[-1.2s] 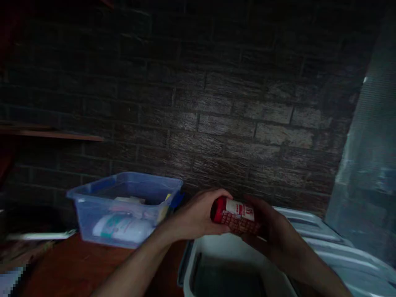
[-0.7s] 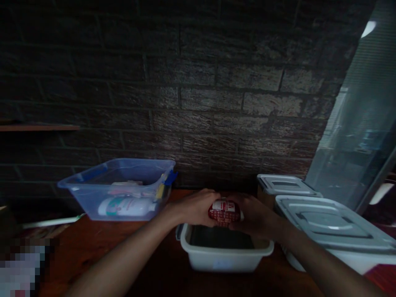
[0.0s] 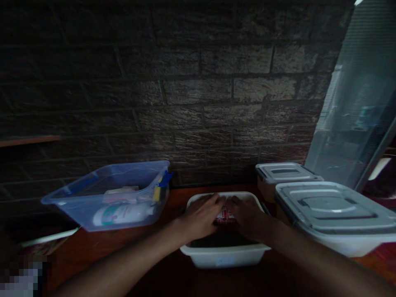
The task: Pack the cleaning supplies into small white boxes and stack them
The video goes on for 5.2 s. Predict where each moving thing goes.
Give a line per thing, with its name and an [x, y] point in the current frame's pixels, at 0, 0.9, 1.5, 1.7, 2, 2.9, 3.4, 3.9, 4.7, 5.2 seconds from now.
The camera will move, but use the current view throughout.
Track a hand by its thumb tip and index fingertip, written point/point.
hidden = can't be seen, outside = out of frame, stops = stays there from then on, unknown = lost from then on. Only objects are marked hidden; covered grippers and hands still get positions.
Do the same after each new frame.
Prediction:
left hand: [218, 226]/[226, 208] [217, 226]/[224, 213] [219, 228]/[221, 210] [222, 215]/[223, 206] [214, 195]/[216, 197] [211, 197]/[213, 202] [214, 200]/[213, 205] [188, 186]/[191, 187] [155, 173]/[157, 177] [218, 230]/[219, 217]

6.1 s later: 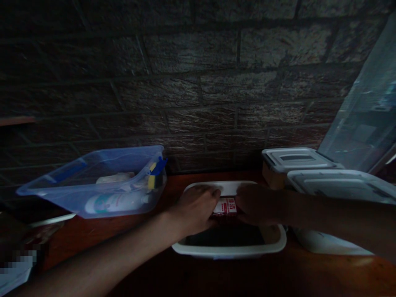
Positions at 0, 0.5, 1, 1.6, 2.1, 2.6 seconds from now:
left hand: [217, 223]/[219, 201] [221, 219]/[220, 199] [214, 217]/[207, 204] [124, 163]/[128, 169] [129, 165]/[126, 171] [141, 169]/[145, 172]
right hand: [238, 216]/[243, 207] [239, 218]/[244, 207] [231, 196]/[227, 197] [204, 173]/[210, 178] [162, 159]/[167, 156] [140, 158]/[140, 162]

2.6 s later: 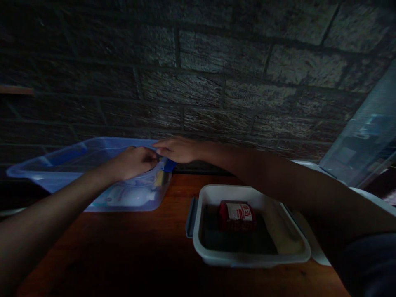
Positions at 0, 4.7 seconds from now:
yellow and green sponge: [160, 178] [152, 172]
left hand: [155, 162]/[156, 167] [142, 167]/[138, 167]
right hand: [159, 151]/[156, 155] [149, 169]/[152, 165]

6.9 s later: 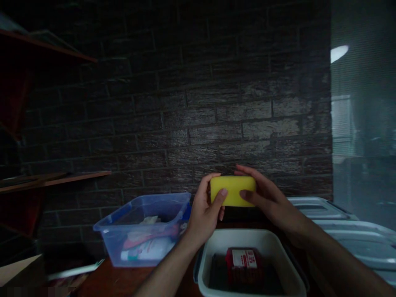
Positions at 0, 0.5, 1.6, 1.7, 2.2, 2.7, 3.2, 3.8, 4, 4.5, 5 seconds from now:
yellow and green sponge: [233, 191] [229, 196] [232, 194] [233, 195] [232, 196] [232, 196] [232, 199] [236, 204] stops
left hand: [226, 190]/[220, 177] [214, 181]/[220, 183] [225, 203]/[219, 181] [227, 204]/[219, 182] [221, 202]/[219, 184] [214, 200]/[220, 185] [223, 198]/[220, 186] [208, 191]/[229, 195] [206, 191]/[226, 192] [226, 199]/[225, 189] [211, 190]/[223, 184]
right hand: [243, 191]/[240, 168] [236, 205]/[232, 176] [237, 202]/[236, 179] [236, 205]/[236, 181] [239, 200]/[235, 182] [250, 188]/[234, 182] [232, 208]/[232, 187] [257, 182]/[232, 194] [258, 181]/[234, 193] [240, 198]/[234, 189] [259, 176]/[234, 179]

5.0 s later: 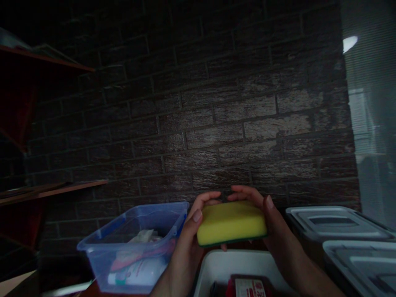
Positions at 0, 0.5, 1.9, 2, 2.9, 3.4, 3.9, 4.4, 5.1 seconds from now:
yellow and green sponge: [231, 224] [229, 217] [236, 223] [232, 224] [227, 216] [236, 224] [237, 230] [236, 213] [227, 224]
left hand: [200, 207]/[217, 197] [219, 213]/[208, 190] [221, 222]/[230, 212] [219, 219]/[230, 215] [222, 226]/[222, 210] [236, 232]/[236, 214] [236, 238]/[232, 222] [222, 219]/[221, 202] [218, 232]/[228, 204]
right hand: [263, 187]/[232, 189] [232, 216]/[234, 189] [239, 215]/[237, 201] [246, 210]/[236, 202] [247, 202]/[240, 192] [238, 227]/[227, 203] [240, 232]/[228, 213] [237, 225]/[240, 205] [229, 240]/[227, 215]

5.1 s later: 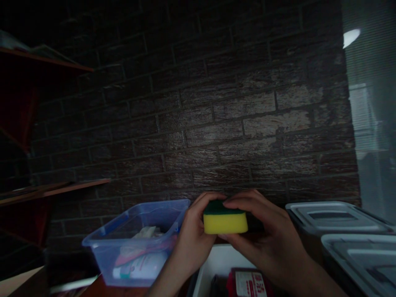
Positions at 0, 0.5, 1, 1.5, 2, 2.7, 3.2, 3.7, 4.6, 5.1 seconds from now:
yellow and green sponge: [225, 218] [223, 203] [214, 200] [227, 215] [229, 222] stops
left hand: [217, 226]/[227, 199] [199, 215]/[202, 176] [203, 200]/[195, 177] [213, 211]/[210, 196] [202, 204]/[211, 204] [212, 213]/[212, 202] [219, 218]/[215, 202] [213, 218]/[214, 201] stops
right hand: [227, 232]/[224, 208] [242, 217]/[233, 201] [244, 201]/[234, 186] [233, 213]/[234, 191] [248, 199]/[233, 199] [232, 216]/[237, 191] [234, 216]/[233, 193] [238, 214]/[234, 192] [232, 224]/[232, 199] [230, 233]/[230, 197]

